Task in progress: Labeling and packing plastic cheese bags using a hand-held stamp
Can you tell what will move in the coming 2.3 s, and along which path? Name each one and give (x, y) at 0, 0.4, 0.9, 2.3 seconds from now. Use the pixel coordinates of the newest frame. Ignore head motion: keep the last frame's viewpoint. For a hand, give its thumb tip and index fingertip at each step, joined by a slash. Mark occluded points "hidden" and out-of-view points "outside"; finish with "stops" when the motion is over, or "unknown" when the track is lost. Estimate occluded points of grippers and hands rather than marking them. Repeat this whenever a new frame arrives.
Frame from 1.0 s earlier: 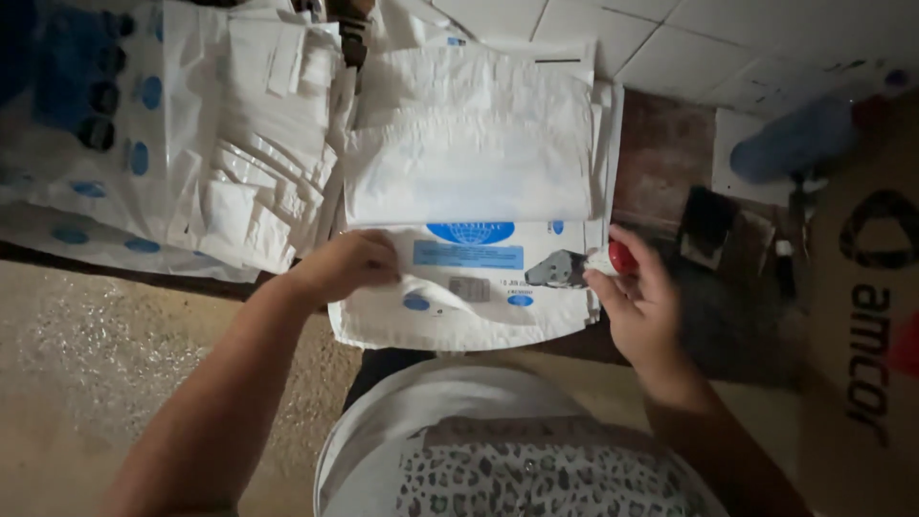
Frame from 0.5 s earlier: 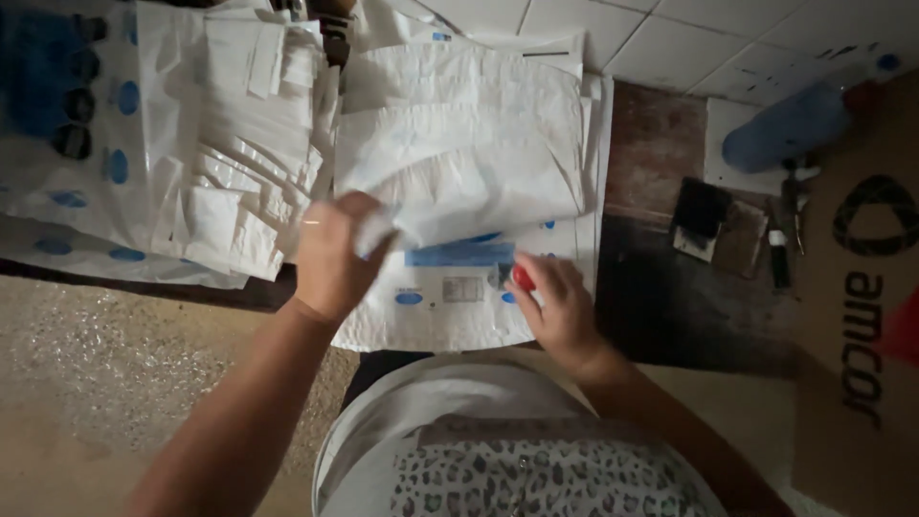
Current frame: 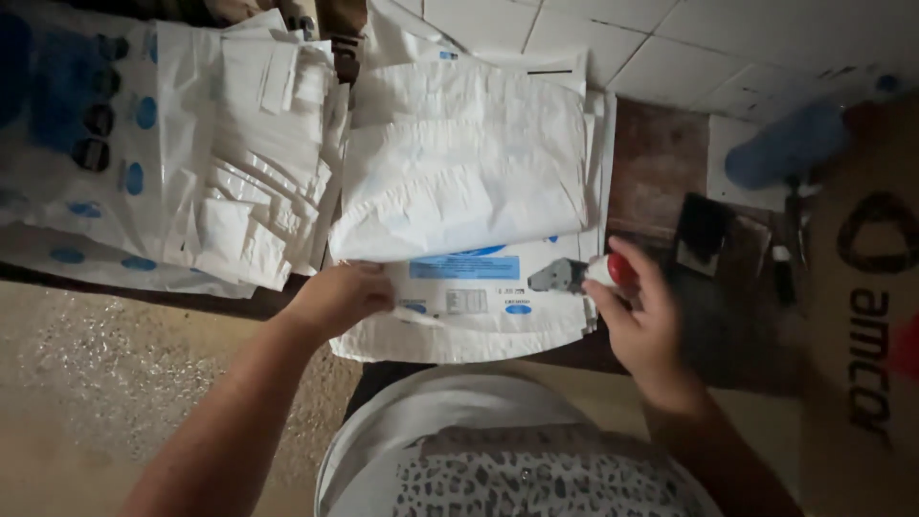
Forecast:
hand stamp with red knob: (583, 274) (520, 294) (686, 225) (512, 281)
white plastic cheese bag with blue print: (462, 294) (464, 204) (463, 217) hidden
white plastic cheese bag with blue print: hidden (458, 300) (467, 301) (463, 204)
left hand: (387, 307)/(392, 298) (352, 199)/(342, 195) (380, 346)/(384, 315) (383, 330)/(396, 294)
right hand: (589, 285)/(617, 243) (513, 305)/(524, 272) (675, 232)/(723, 209) (502, 293)/(513, 259)

